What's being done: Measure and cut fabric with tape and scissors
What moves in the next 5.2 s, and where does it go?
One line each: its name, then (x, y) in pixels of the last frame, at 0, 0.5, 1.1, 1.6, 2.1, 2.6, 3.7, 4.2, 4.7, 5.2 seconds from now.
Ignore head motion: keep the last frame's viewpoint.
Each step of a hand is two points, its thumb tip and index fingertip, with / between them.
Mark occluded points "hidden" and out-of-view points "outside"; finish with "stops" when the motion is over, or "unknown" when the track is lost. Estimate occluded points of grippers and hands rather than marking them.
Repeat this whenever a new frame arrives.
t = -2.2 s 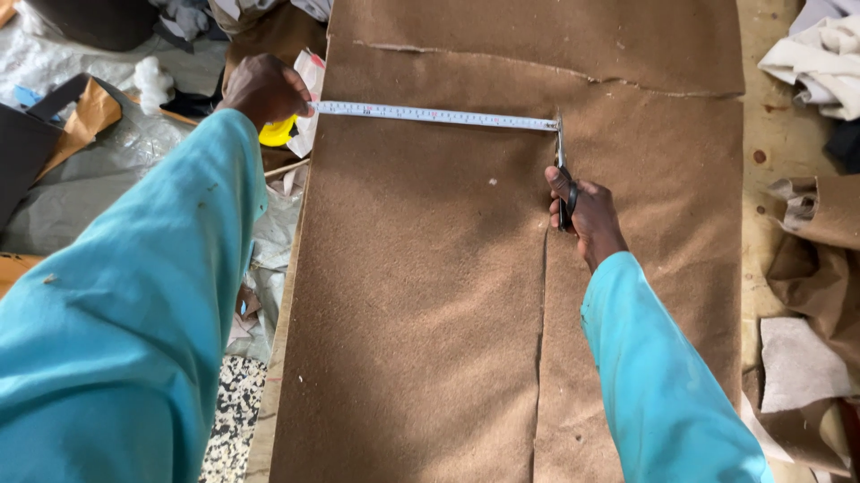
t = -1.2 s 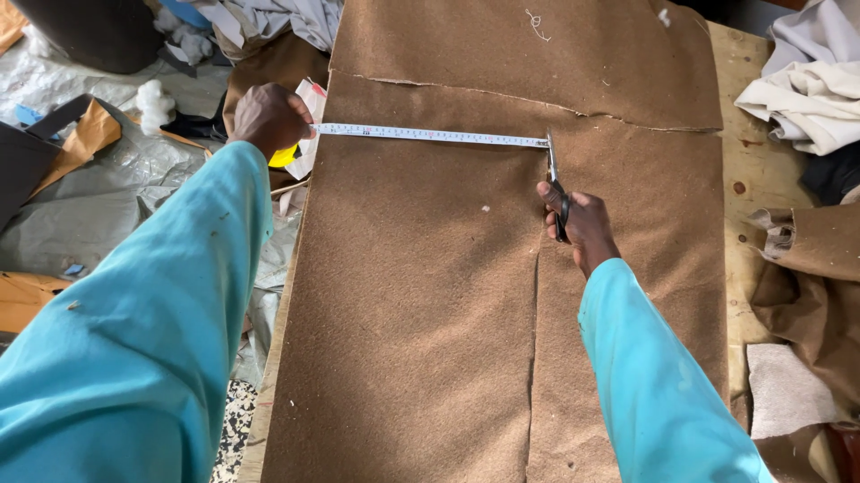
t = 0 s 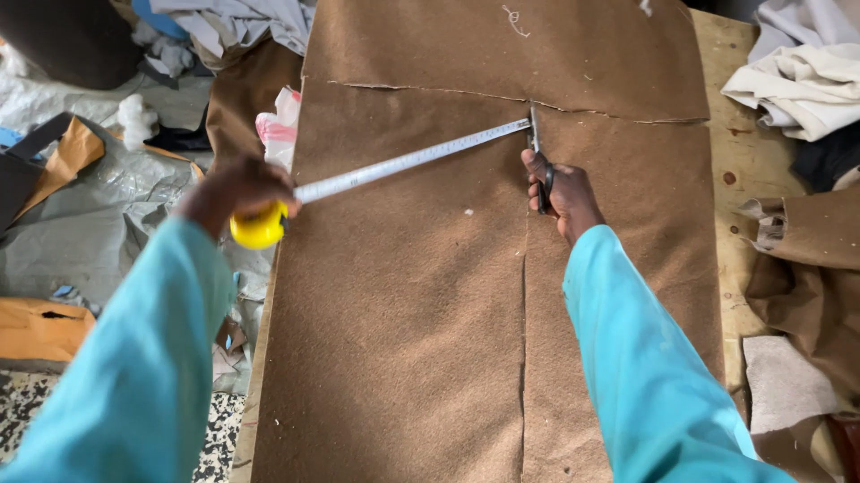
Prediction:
yellow tape measure: (258, 227) (430, 480) (511, 441) (511, 440) (512, 441) (513, 438) outside outside outside outside
black-handled scissors: (539, 161) (535, 160) (532, 162) (534, 162) (539, 148) (538, 140) outside outside outside outside
left hand: (303, 206)/(297, 198) (438, 445)/(447, 466) (498, 373)/(510, 402) (498, 373)/(509, 399) (499, 373)/(512, 400) (500, 371)/(511, 398) outside outside outside outside
right hand: (522, 149)/(530, 178) (522, 150)/(528, 178) (517, 147)/(523, 180) (522, 146)/(524, 177) (525, 131)/(527, 154) (526, 122)/(528, 159) outside outside outside outside

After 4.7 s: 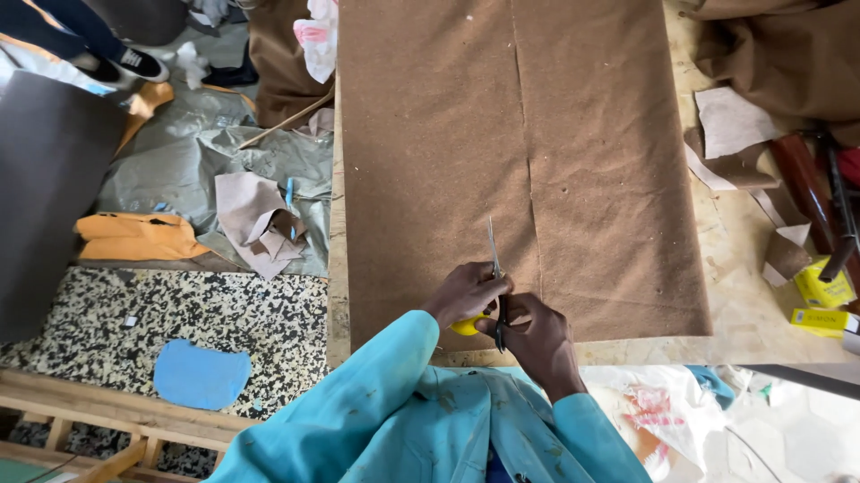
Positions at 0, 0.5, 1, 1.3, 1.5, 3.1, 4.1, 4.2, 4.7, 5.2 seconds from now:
yellow tape measure: (468, 325) (533, 308) (585, 347) (629, 355) (643, 310) (639, 296) stops
black-handled scissors: (499, 284) (535, 255) (559, 287) (585, 295) (625, 272) (639, 268) stops
smaller brown fabric piece with beige back: (433, 148) (433, 148) (433, 148) (433, 148) (433, 148) (788, 115) (784, 195) stops
left hand: (515, 283)/(503, 297) (558, 246)/(545, 260) (580, 286)/(561, 290) (633, 308)/(600, 304) (618, 297)/(587, 280) (490, 304)/(472, 302) (510, 340)/(500, 328) (507, 345)/(499, 331) (503, 363)/(494, 346) (509, 348)/(496, 337)
right hand: (476, 326)/(501, 305) (559, 292)/(545, 269) (592, 345)/(574, 314) (593, 336)/(592, 311) (622, 296)/(618, 289) outside (532, 437)/(531, 447) (533, 441)/(534, 450) (542, 421)/(538, 420) (565, 406)/(559, 412)

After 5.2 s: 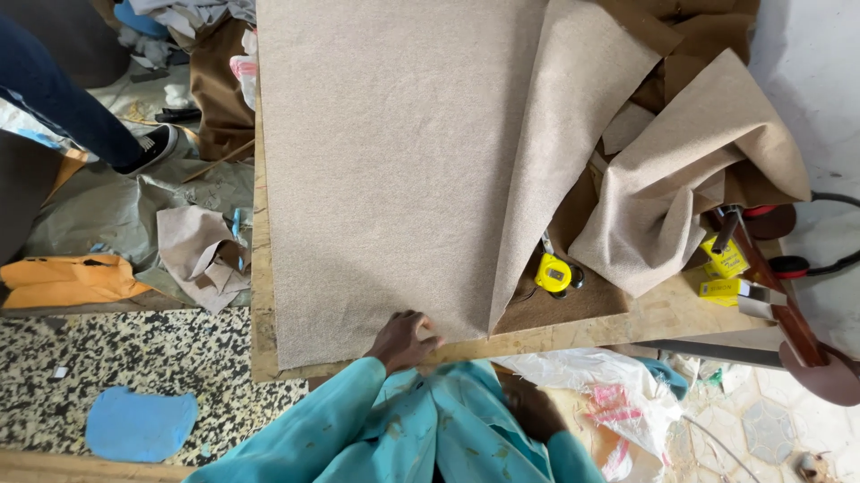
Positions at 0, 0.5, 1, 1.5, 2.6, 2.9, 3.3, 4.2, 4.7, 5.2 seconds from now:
black-handled scissors: (550, 248) (550, 248) (550, 248) (496, 278) (572, 187) (570, 172) (589, 136) (576, 177) (573, 155) (554, 164)
large brown fabric piece with beige back: (419, 161) (445, 170) (458, 167) (484, 126) (399, 146) (399, 146) (399, 146) (399, 135) (402, 132) (405, 127)
left hand: (443, 339)/(432, 331) (514, 298)/(481, 270) (503, 233)/(509, 235) (513, 211)/(527, 247) (591, 197)/(559, 194) (584, 168)/(585, 172) (595, 127)/(603, 140) (543, 152)/(542, 148) (541, 149)/(541, 152) (516, 134)/(510, 136)
right hand: (507, 395)/(502, 402) (534, 262)/(542, 257) (533, 214)/(535, 206) (490, 242)/(498, 237) (592, 143)/(571, 162) (586, 188)/(573, 201) (594, 180)/(576, 180) (573, 196)/(560, 217) (568, 165)/(558, 192) (535, 186)/(540, 198)

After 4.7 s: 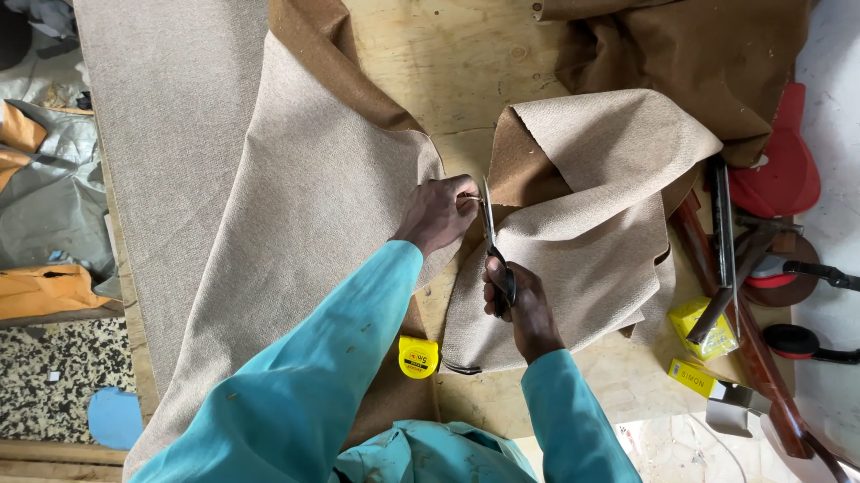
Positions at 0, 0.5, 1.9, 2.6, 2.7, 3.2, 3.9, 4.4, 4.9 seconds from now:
black-handled scissors: (493, 248) (479, 238) (436, 204) stops
large brown fabric piece with beige back: (275, 208) (274, 205) (163, 230) (338, 290) (345, 283) (332, 332) (332, 328) (518, 215) outside
left hand: (471, 206)/(474, 204) (425, 204)/(422, 202) (243, 292)/(243, 261) (339, 333)/(322, 355) (381, 360)/(364, 371) (214, 336)/(304, 276) (349, 363)/(364, 350) (350, 291)/(342, 240) (381, 310)/(367, 291)
right hand: (488, 258)/(482, 281) (459, 261)/(467, 272) (317, 346)/(332, 285) (414, 356)/(472, 260) (376, 377)/(425, 272) (325, 433)/(314, 434) (415, 343)/(394, 341) outside (818, 101)/outside

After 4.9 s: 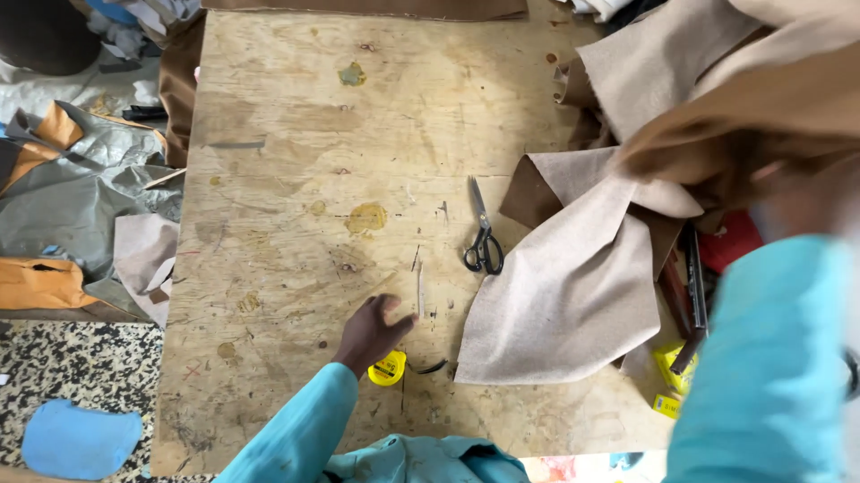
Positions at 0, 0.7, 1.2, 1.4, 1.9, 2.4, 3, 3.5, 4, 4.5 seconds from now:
yellow tape measure: (387, 366) (388, 370) (409, 352) (434, 400) outside outside outside outside outside (489, 471)
black-handled scissors: (482, 229) (482, 233) (494, 324) (496, 373) (437, 467) outside outside outside outside (575, 475)
large brown fabric piece with beige back: (746, 101) (678, 151) stops
left hand: (416, 316)/(399, 302) (387, 389)/(383, 355) (412, 334)/(418, 326) (456, 339)/(445, 356) (446, 387)/(449, 383) (461, 401)/(460, 412) (509, 447)/(503, 428) (569, 477)/(551, 471) (586, 413)/(574, 412) (529, 465)/(522, 440)
right hand: (764, 182)/(854, 168) (464, 252)/(493, 239) (471, 338)/(479, 314) (491, 369)/(479, 348) (457, 432)/(454, 411) (456, 451)/(443, 431) (493, 482)/(490, 469) outside (552, 451)/(538, 438) (539, 437)/(530, 420)

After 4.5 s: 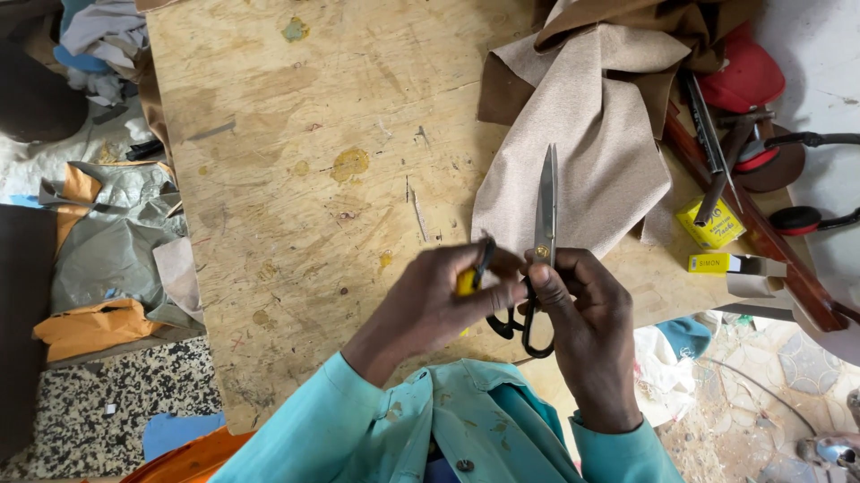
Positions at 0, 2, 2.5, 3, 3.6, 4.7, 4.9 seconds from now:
yellow tape measure: (466, 286) (448, 340) (453, 327) (417, 351) (302, 322) (158, 357) (159, 310)
black-handled scissors: (542, 255) (450, 271) (457, 263) (416, 290) (323, 273) (204, 368) (188, 335)
smaller brown fabric piece with beige back: (575, 141) (461, 244) (565, 177) (701, 90) stops
left hand: (524, 294)/(521, 283) (473, 287)/(478, 312) (477, 276)/(483, 300) (437, 302)/(439, 323) (319, 306)/(321, 288) (145, 308)/(156, 331) (158, 261)/(196, 270)
right hand: (534, 271)/(528, 266) (494, 249)/(496, 237) unknown

